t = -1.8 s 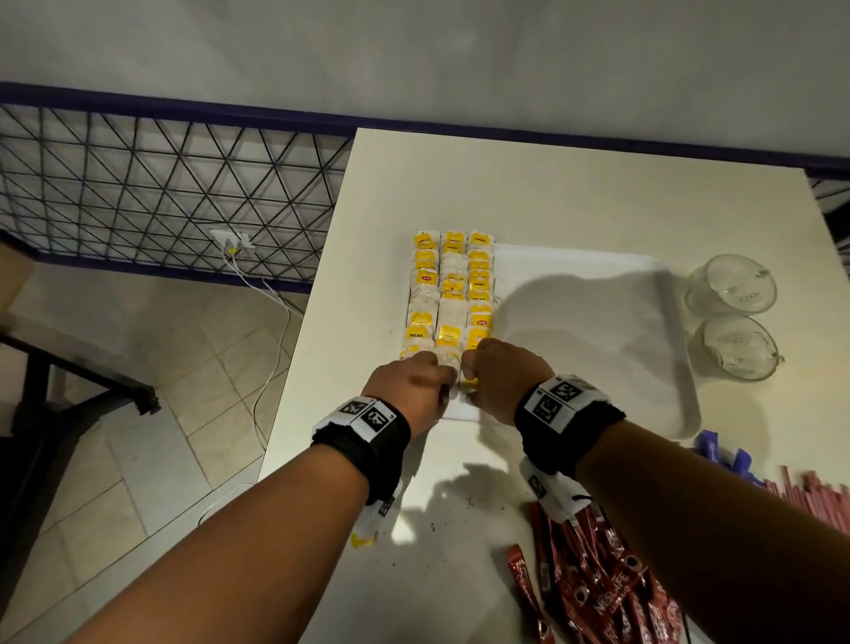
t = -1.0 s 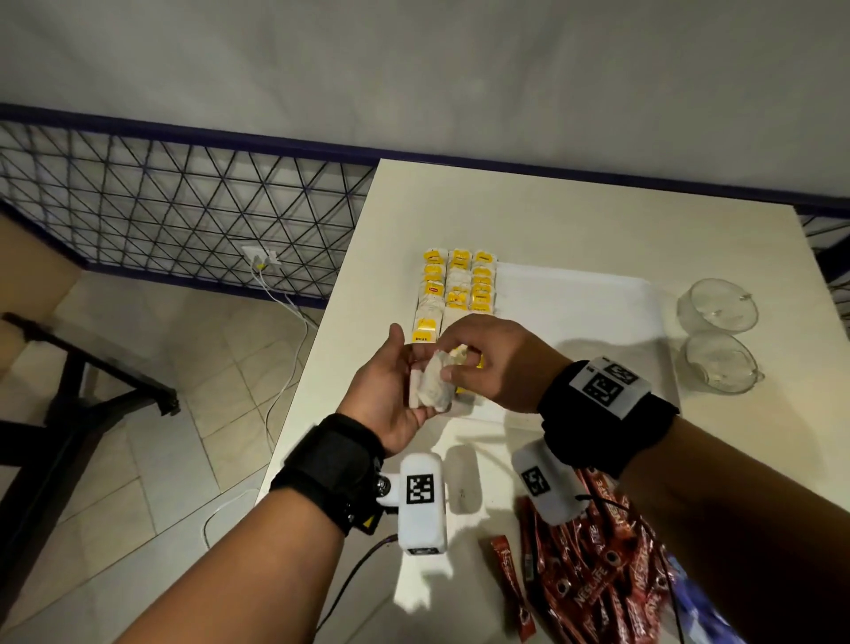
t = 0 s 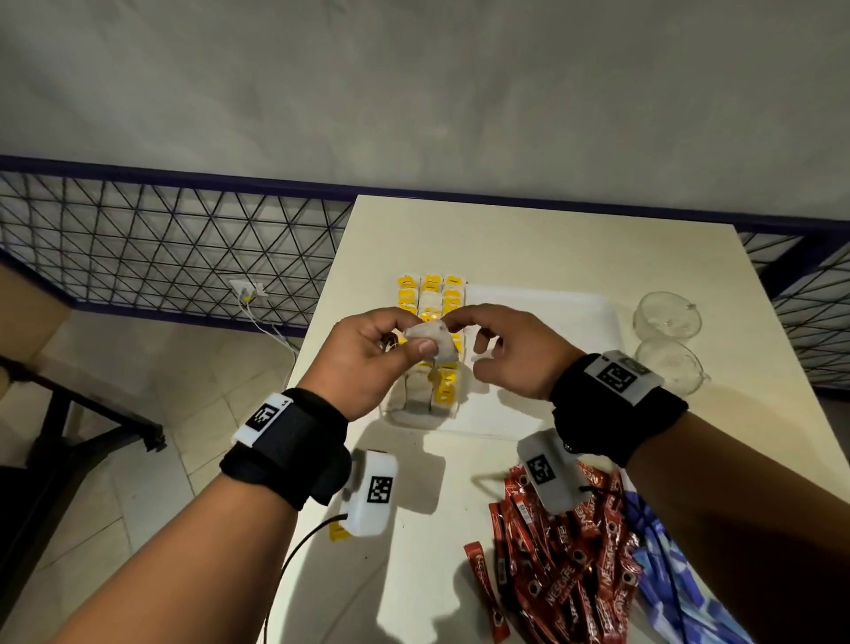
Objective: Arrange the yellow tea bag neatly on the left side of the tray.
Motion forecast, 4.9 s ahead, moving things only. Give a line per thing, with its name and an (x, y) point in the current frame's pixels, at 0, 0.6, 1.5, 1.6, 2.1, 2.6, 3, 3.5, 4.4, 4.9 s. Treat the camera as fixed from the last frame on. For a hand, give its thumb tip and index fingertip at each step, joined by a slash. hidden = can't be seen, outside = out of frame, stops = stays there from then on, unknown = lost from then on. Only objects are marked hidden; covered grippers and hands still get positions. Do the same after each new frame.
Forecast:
white tea bag with yellow tag: (430, 340) (421, 320) (431, 362) (440, 359) (441, 401) (442, 405) hidden hidden (443, 409) (443, 409)
white tea bag with yellow tag: hidden hidden hidden hidden hidden hidden (370, 408) (394, 399) (406, 389) (413, 396)
left hand: (437, 340)/(427, 341) (413, 317)/(425, 328) (432, 360)/(435, 378) (431, 363)/(436, 381) (387, 396)/(395, 403) (383, 387)/(387, 399) (347, 358)/(394, 378) (389, 378)/(399, 368) (390, 396)/(384, 397) (385, 390)/(386, 372)
right hand: (471, 362)/(439, 324) (460, 334)/(445, 344) (433, 361)/(431, 334) (435, 360)/(433, 351) (441, 397)/(440, 392) (447, 398)/(449, 393) (408, 379)/(401, 378) (401, 383)/(391, 380) (405, 375)/(403, 373) (413, 388)/(419, 382)

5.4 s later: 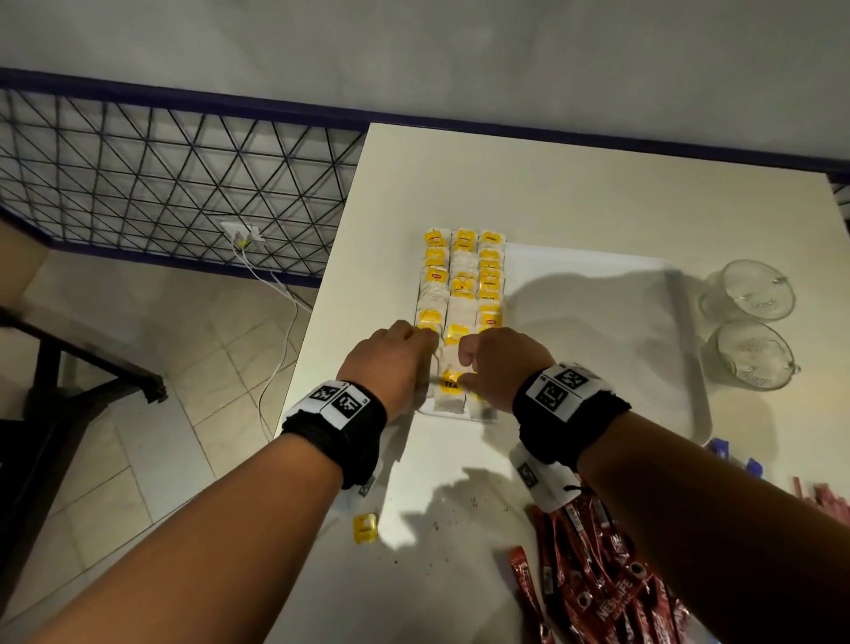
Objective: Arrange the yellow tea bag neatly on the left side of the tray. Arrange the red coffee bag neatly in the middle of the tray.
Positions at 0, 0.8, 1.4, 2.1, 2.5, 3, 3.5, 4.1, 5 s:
pile of red Nescafe sachets: (600, 578) (600, 578) (600, 578) (620, 566) (618, 552) (599, 527) (587, 530) (601, 537) (596, 569)
bunch of red Nescafe sachets: hidden hidden hidden hidden hidden hidden hidden (566, 494) (533, 476)
left hand: (415, 378)/(430, 346) (436, 379)/(437, 364) (458, 382)/(461, 365) (560, 603)/(597, 564) (582, 548)/(631, 524) (542, 539)/(582, 483) (545, 540)/(582, 491) (561, 492)/(570, 476) (558, 488)/(554, 467)
right hand: (458, 377)/(463, 364) (467, 383)/(471, 367) (478, 367)/(482, 365) (680, 563)/(682, 560) (672, 616)/(638, 569) (614, 588)/(612, 533) (591, 575)/(598, 510) (606, 567)/(606, 497) (548, 451)/(558, 430)

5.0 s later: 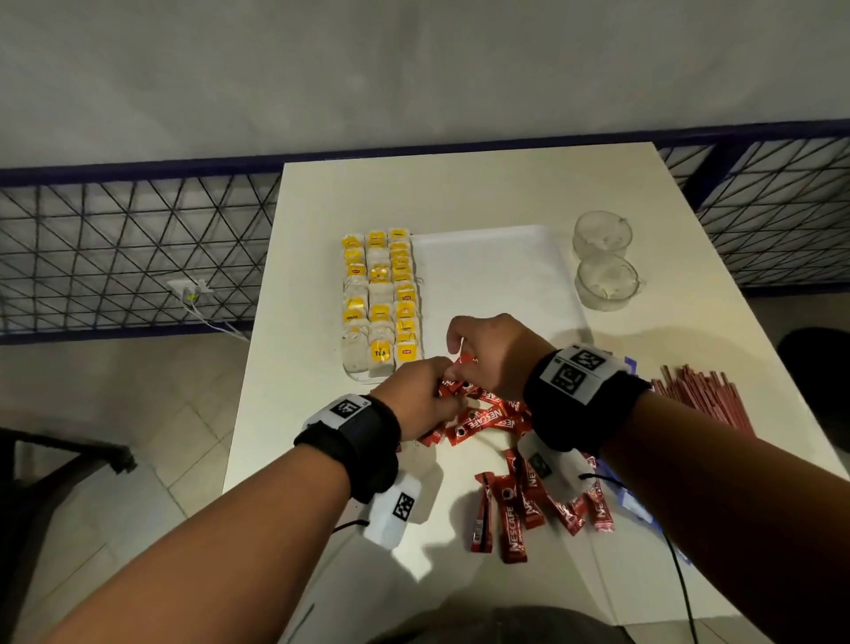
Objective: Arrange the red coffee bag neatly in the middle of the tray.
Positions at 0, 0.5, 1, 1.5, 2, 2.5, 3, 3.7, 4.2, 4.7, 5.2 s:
bunch of red Nescafe sachets: (445, 396) (386, 402) (400, 397) (430, 371) (450, 344) (488, 317) (416, 282) (355, 276) (357, 278) (357, 280) (364, 294)
red Nescafe sachet: hidden hidden hidden (444, 338) (515, 297) (535, 308) (469, 301) (443, 239) (433, 243) (433, 242) (433, 236)
left hand: (464, 398)/(461, 386) (404, 383)/(381, 389) (411, 402)/(397, 413) (455, 331)/(451, 326) (472, 319)/(465, 318) (513, 316)/(503, 315) (443, 294)/(430, 283) (380, 281)/(368, 279) (381, 284)/(371, 276) (382, 285)/(373, 275) (387, 272)/(377, 281)
right hand: (445, 366)/(451, 350) (480, 396)/(472, 387) (485, 416)/(476, 403) (451, 351)/(449, 348) (498, 317)/(511, 307) (525, 309)/(527, 314) (483, 297)/(483, 294) (459, 224)/(452, 229) (450, 234)/(443, 239) (448, 235)/(445, 234) (445, 215)/(446, 216)

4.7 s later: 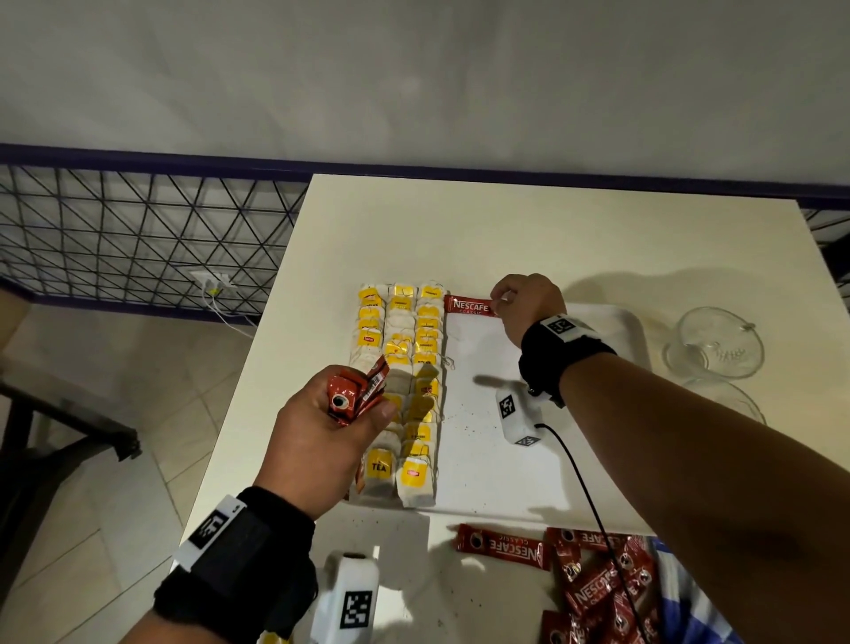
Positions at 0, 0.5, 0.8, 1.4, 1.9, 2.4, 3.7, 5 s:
bunch of red Nescafe sachets: (355, 394) (357, 430) (400, 465) (404, 456) (400, 448) (386, 440) (340, 430) (338, 435)
red Nescafe sachet: hidden hidden (407, 441) (506, 443) (466, 408) (455, 383) (481, 309) (473, 314)
left hand: (389, 404)/(378, 391) (395, 404)/(382, 403) (438, 425)/(433, 435) (447, 427)/(435, 416) (431, 404)/(414, 399) (417, 395)/(402, 388) (370, 402)/(369, 392) (366, 410)/(370, 395)
right hand: (497, 302)/(492, 301) (496, 284)/(498, 283) (421, 380)/(410, 376) (477, 388)/(460, 389) (463, 416)/(462, 412) (491, 394)/(494, 387) (507, 314)/(513, 312) (491, 312)/(493, 305)

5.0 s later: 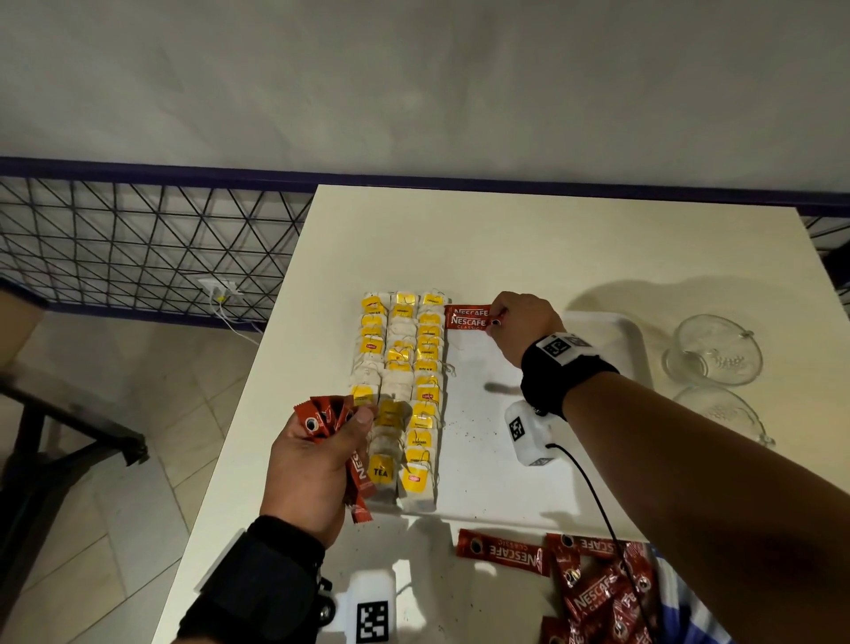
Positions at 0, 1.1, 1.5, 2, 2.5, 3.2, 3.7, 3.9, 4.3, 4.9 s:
bunch of red Nescafe sachets: (340, 441) (381, 430) (377, 426) (412, 433) (367, 422) (331, 446) (334, 446) (334, 445) (334, 448) (378, 440)
red Nescafe sachet: hidden (432, 387) (424, 391) (451, 435) (435, 388) (484, 337) (478, 330) stops
left hand: (367, 416)/(371, 401) (401, 391)/(396, 389) (405, 391)/(388, 385) (457, 429)/(452, 420) (393, 373)/(381, 378) (358, 403)/(356, 395) (357, 407)/(356, 397) (355, 405)/(356, 397) (352, 398)/(353, 418) (352, 368)/(406, 399)
right hand: (492, 320)/(493, 313) (440, 421)/(455, 434) (453, 409)/(456, 412) (444, 406)/(450, 385) (464, 401)/(464, 391) (513, 335)/(513, 338) (507, 326)/(511, 324) (507, 326)/(512, 324) (511, 322)/(519, 325) (408, 453)/(421, 451)

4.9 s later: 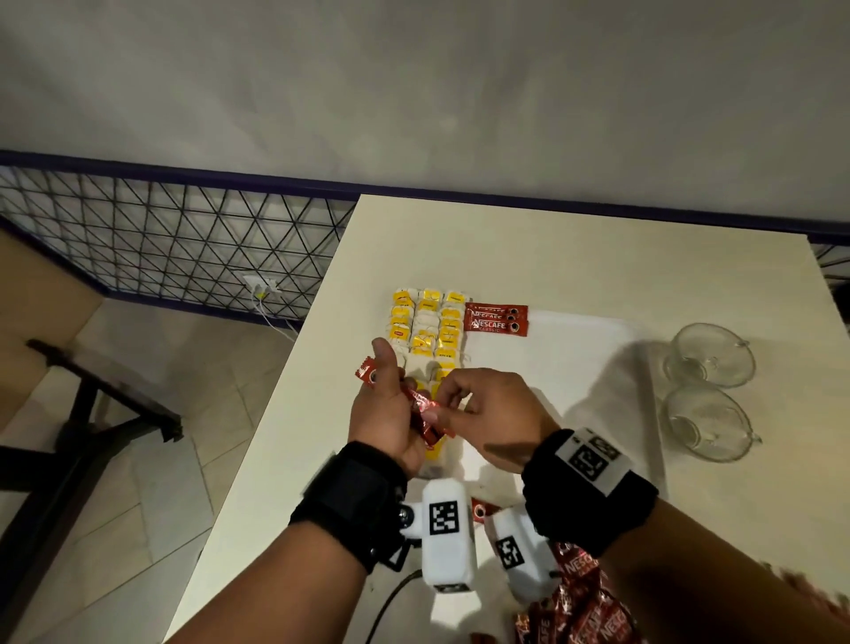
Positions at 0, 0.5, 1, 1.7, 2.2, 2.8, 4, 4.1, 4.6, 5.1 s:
bunch of red Nescafe sachets: (402, 396) (389, 399) (412, 386) (364, 405) (358, 405) (354, 406) (415, 428) (396, 415) (424, 416) (421, 420)
red Nescafe sachet: (420, 405) (446, 378) (469, 411) (507, 338) (495, 335) (494, 330) (500, 339) stops
red Nescafe sachet: hidden hidden hidden hidden hidden hidden (434, 398) (440, 403) (480, 447) (455, 364)
left hand: (386, 335)/(428, 365) (426, 371)/(422, 383) (457, 387)/(448, 393) (398, 379)/(393, 371) (388, 377)/(385, 372) (383, 378)/(380, 376) (405, 347)/(437, 372) (421, 368)/(418, 386) (469, 422)/(458, 428) (448, 369)/(439, 358)
right hand: (426, 410)/(437, 410) (477, 361)/(478, 365) (459, 362)/(468, 357) (538, 350)/(529, 350) (518, 330)/(522, 343) (519, 330)/(525, 345) (453, 407)/(447, 399) (460, 405)/(456, 401) (475, 392)/(478, 376) (488, 370)/(493, 372)

